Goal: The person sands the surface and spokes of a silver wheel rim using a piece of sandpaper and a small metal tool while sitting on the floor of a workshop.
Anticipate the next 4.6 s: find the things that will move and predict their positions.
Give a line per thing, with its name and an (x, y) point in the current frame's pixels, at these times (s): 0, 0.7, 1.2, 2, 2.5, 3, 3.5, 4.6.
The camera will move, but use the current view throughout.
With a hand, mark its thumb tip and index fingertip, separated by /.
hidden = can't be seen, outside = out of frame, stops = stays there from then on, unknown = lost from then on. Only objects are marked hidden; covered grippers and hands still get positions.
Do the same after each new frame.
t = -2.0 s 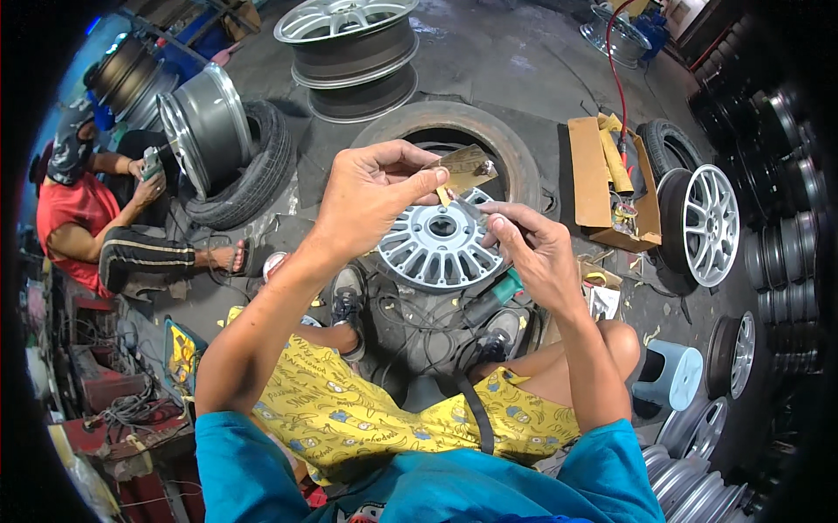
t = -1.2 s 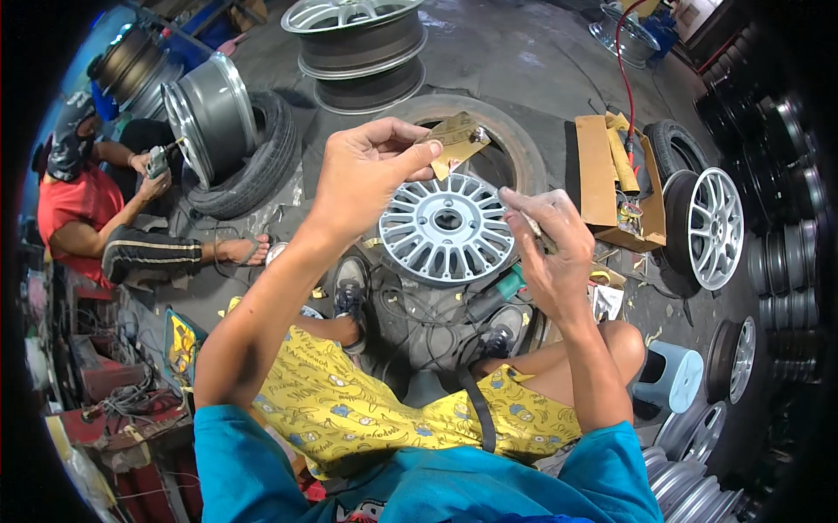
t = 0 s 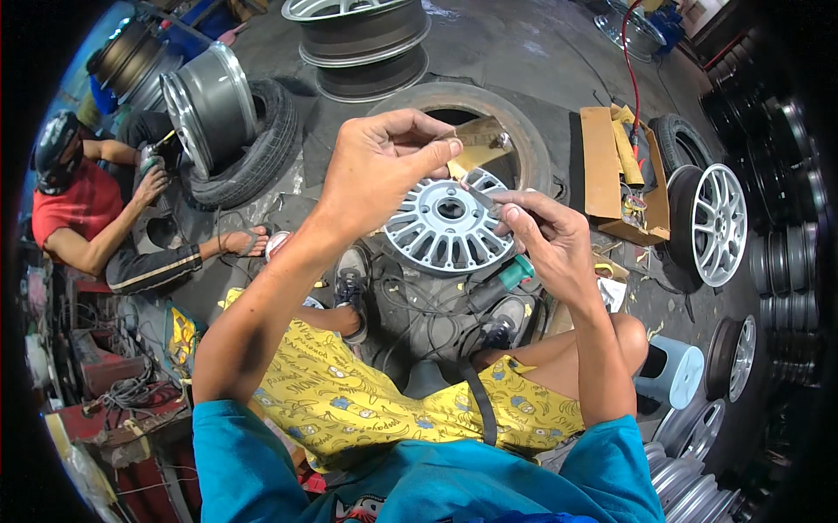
yellow sandpaper piece: (477, 144) (469, 135) (474, 144) (471, 139) (471, 122) hidden hidden hidden
small metal blade tool: (486, 201) (522, 203) (523, 206) (513, 195) (514, 186) (653, 245) outside (637, 314)
left hand: (455, 147)/(453, 139) (448, 137)/(446, 132) (453, 145)/(452, 141) (451, 144)/(448, 138) (450, 131)/(445, 132) (452, 316)/(470, 291) (412, 362)/(422, 341) (469, 461)/(490, 448)
right hand: (506, 211)/(493, 197) (509, 205)/(505, 181) (509, 205)/(504, 183) (508, 208)/(504, 185) (518, 209)/(516, 187) (627, 258)/(611, 242) outside (592, 326)/(607, 325)

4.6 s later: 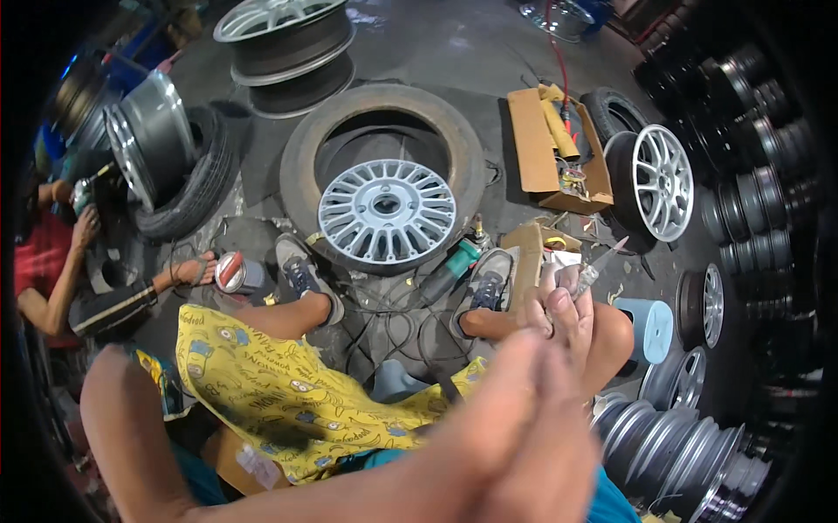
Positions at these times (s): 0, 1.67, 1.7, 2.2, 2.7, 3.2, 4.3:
yellow sandpaper piece: hidden (386, 225) (385, 225) (381, 218) (380, 222) (365, 237) (358, 294)
small metal blade tool: (589, 273) (410, 259) (409, 259) (409, 252) (410, 252) (446, 256) (458, 263)
left hand: (443, 437)/(462, 418) (375, 226)/(377, 227) (375, 226)/(377, 228) (368, 221)/(370, 224) (369, 224)/(371, 226) (355, 239)/(354, 241) (348, 292)/(351, 292)
right hand: (546, 291)/(562, 290) (413, 262)/(412, 255) (412, 263)/(410, 256) (411, 264)/(410, 246) (415, 263)/(412, 244) (449, 265)/(446, 252) (460, 270)/(460, 256)

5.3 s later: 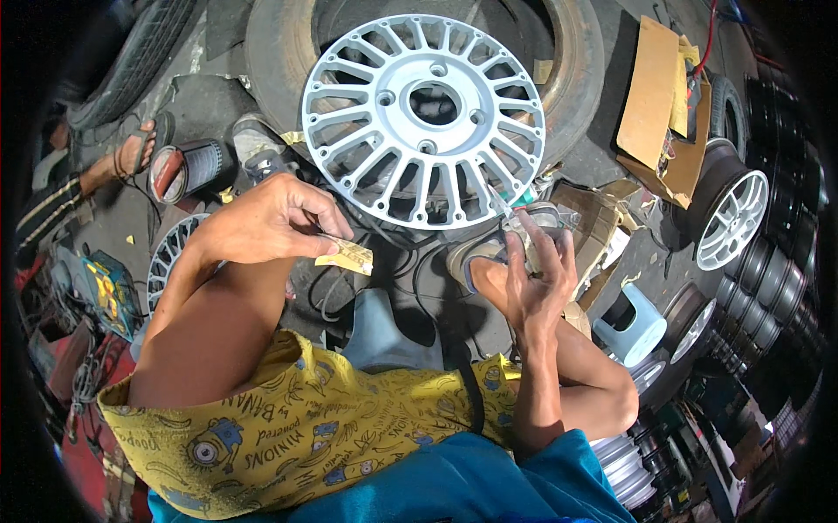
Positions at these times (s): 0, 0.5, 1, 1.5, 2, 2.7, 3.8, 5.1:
yellow sandpaper piece: (347, 258) (346, 258) (345, 256) (346, 257) (334, 229) (215, 155) (277, 285) hidden
small metal blade tool: (509, 218) (507, 218) (505, 219) (506, 225) (506, 218) (434, 225) hidden hidden
left hand: (331, 252)/(334, 247) (332, 251)/(333, 248) (333, 250)/(334, 246) (334, 250)/(333, 246) (322, 223)/(325, 218) (195, 162)/(200, 154) (260, 294)/(258, 285) (237, 304)/(233, 300)
right hand: (514, 240)/(524, 216) (511, 239)/(521, 214) (509, 242)/(519, 216) (508, 244)/(518, 218) (509, 238)/(519, 219) (443, 241)/(447, 219) (457, 259)/(466, 228) (697, 403)/(705, 390)

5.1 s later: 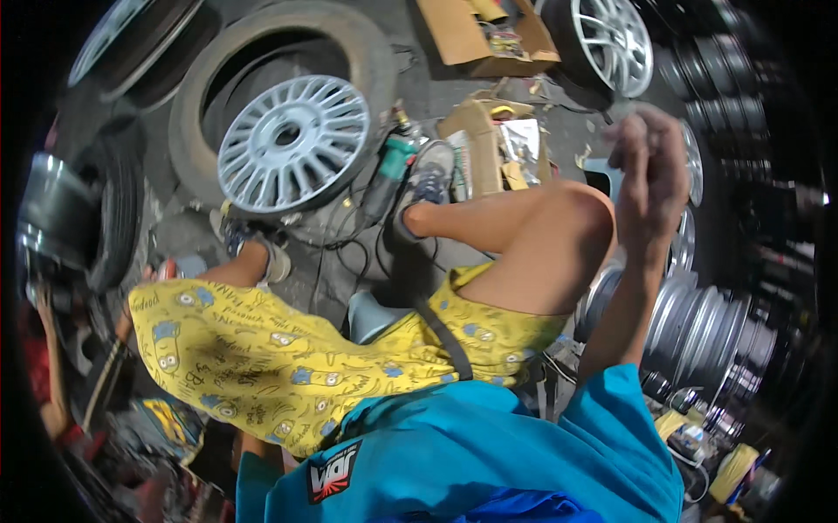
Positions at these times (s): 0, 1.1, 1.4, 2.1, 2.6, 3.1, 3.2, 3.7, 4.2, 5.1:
small metal blade tool: hidden (482, 290) (491, 268) hidden hidden hidden hidden hidden hidden (488, 89)
brown envelope with white label: (252, 462) (252, 462) (252, 462) (252, 462) (252, 462) (252, 462) (252, 462) (276, 464) (319, 517) (271, 477)
left hand: (272, 382)/(269, 381) (435, 366)/(430, 353) (392, 322)/(384, 321) (290, 359)/(277, 349) (180, 391)/(179, 395) (235, 428)/(238, 430) (260, 438)/(261, 445) (295, 470)/(286, 478) outside (272, 450)/(270, 449)
right hand: (617, 126)/(616, 113) (474, 292)/(479, 292) (483, 267)/(487, 269) (502, 185)/(506, 184) (525, 140)/(533, 140) (521, 25)/(529, 14) (499, 2)/outside (446, 55)/(464, 53) (441, 79)/(453, 76) (477, 98)/(478, 91)

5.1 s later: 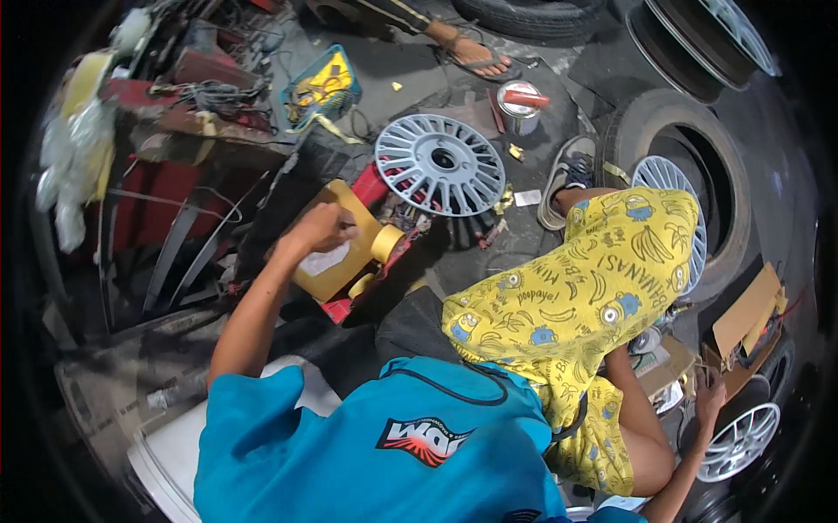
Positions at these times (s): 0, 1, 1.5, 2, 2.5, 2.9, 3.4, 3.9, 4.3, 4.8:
small metal blade tool: (706, 375) hidden hidden hidden hidden (585, 317) (586, 321) (580, 310) (585, 314) (643, 325)
brown envelope with white label: (334, 243) (400, 263) (400, 263) (400, 263) (400, 263) hidden hidden hidden hidden hidden
left hand: (356, 235)/(349, 228) (651, 157)/(659, 142) (668, 171)/(655, 154) (660, 189)/(661, 180) (663, 239)/(660, 220) (631, 322)/(635, 300) (660, 417)/(674, 403) (761, 337)/(753, 353) (689, 460)/(698, 456) (661, 466)/(685, 447)
right hand: (700, 370)/(703, 368) (512, 277)/(512, 256) (507, 276)/(506, 277) (518, 259)/(532, 256) (553, 315)/(558, 301) (580, 320)/(580, 324) (579, 315)/(584, 318) (575, 312)/(578, 311) (580, 316)/(583, 314) (638, 322)/(634, 322)

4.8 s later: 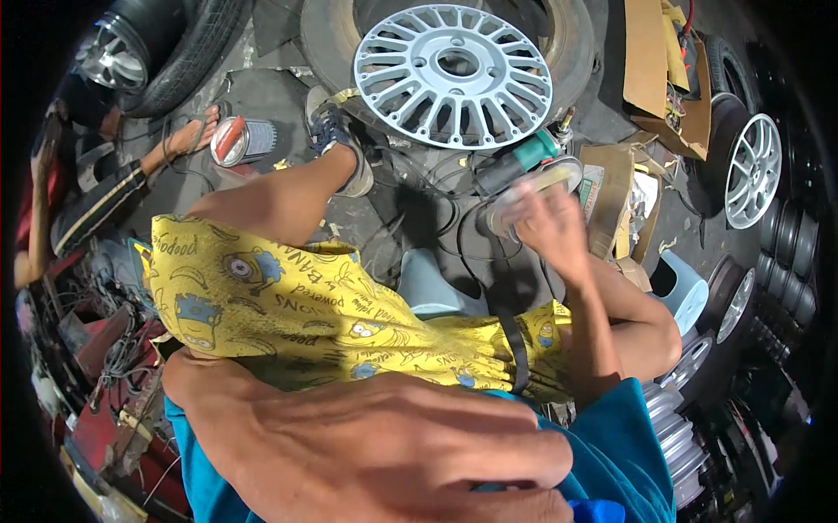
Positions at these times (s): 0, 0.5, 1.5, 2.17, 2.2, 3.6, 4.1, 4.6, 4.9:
small metal blade tool: (524, 191) (540, 140) (537, 116) (494, 135) (494, 136) (451, 118) (454, 115) (514, 112) (492, 182)
left hand: outside/(536, 501) outside outside outside outside outside outside (461, 513)/(486, 474) (372, 132)/(371, 91)
right hand: (513, 196)/(512, 195) (522, 133)/(519, 133) (514, 117)/(511, 121) (475, 134)/(480, 135) (474, 134)/(478, 134) (433, 116)/(442, 111) (433, 118)/(433, 115) (487, 101)/(472, 111) (500, 161)/(485, 169)

